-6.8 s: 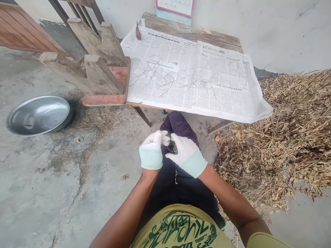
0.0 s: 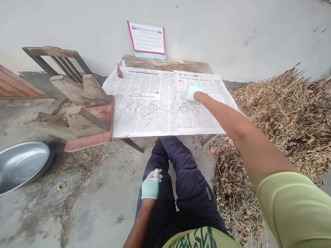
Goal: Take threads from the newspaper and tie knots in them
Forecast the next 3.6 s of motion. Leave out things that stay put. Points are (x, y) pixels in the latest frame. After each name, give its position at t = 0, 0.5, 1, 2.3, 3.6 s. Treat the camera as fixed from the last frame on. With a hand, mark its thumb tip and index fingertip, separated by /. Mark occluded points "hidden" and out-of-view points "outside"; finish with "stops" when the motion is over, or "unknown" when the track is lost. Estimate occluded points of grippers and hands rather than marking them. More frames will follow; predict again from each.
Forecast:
thin wire-like thread: hidden hidden (208, 94) (169, 156) (175, 168)
left hand: (158, 167)/(161, 171) (158, 168)/(161, 172) (161, 167)/(165, 168) (168, 157)/(168, 152) (171, 165)/(172, 166)

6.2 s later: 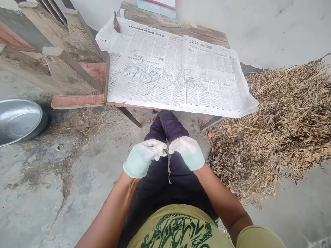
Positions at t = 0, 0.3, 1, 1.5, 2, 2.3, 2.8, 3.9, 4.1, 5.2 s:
thin wire-like thread: (167, 149) (166, 144) (167, 141) (158, 141) (159, 144) (162, 145) (157, 140) (168, 143) (171, 150) (169, 149)
left hand: (166, 144)/(164, 148) (165, 141)/(163, 144) (162, 138)/(166, 139) (167, 144)/(167, 141) (166, 145)/(168, 149) (167, 148)/(168, 153) (163, 142)/(164, 145) (170, 144)/(168, 149) (172, 150)/(170, 155) (165, 148)/(166, 140)
right hand: (180, 139)/(174, 148) (174, 138)/(170, 137) (174, 140)/(170, 138) (174, 141)/(170, 137) (173, 145)/(169, 140) (173, 145)/(169, 141) (176, 139)/(173, 139) (177, 133)/(174, 137) (171, 139)/(170, 140) (172, 134)/(168, 137)

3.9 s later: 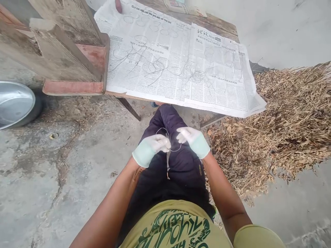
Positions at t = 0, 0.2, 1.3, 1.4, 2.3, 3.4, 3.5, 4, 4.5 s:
thin wire-like thread: (169, 140) (172, 146) (170, 146) (171, 145) (171, 146) (174, 146) (175, 146) (172, 145) (177, 150)
left hand: (172, 140)/(169, 146) (173, 147)/(171, 152) (166, 144)/(167, 136) (164, 149)/(170, 141) (167, 156)/(167, 160) (173, 159)/(178, 160) (173, 159)/(177, 161) (167, 158)/(172, 154) (176, 159)/(173, 150)
right hand: (179, 130)/(176, 133) (173, 135)/(171, 136) (174, 130)/(170, 133) (176, 130)/(171, 133) (173, 133)/(170, 138) (173, 137)/(173, 142) (173, 138)/(173, 143) (172, 136)/(171, 142) (174, 134)/(172, 140)

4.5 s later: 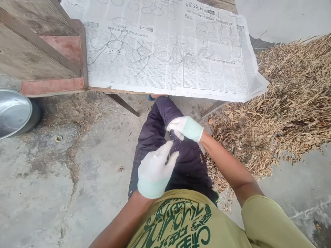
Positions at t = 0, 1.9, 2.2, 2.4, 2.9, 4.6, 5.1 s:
thin wire-like thread: (174, 141) (165, 128) (163, 133) (164, 138) (164, 137) (166, 146) (160, 147)
left hand: (174, 151)/(171, 142) (169, 141)/(170, 146) (156, 130)/(153, 123) (161, 133)/(164, 128) (159, 134)/(161, 128) unknown
right hand: (170, 126)/(168, 132) (170, 133)/(170, 140) (171, 136)/(173, 144) (169, 140)/(174, 148) (168, 141)/(173, 150) (168, 144)/(177, 152) (169, 147)/(176, 153)

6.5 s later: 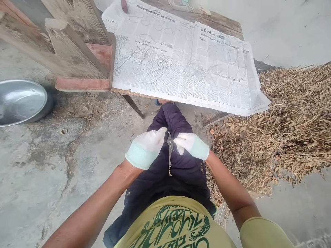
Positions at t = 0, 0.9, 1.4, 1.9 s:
left hand: (162, 134)/(164, 130) (171, 129)/(171, 130) (167, 124)/(168, 126) (163, 125)/(168, 126)

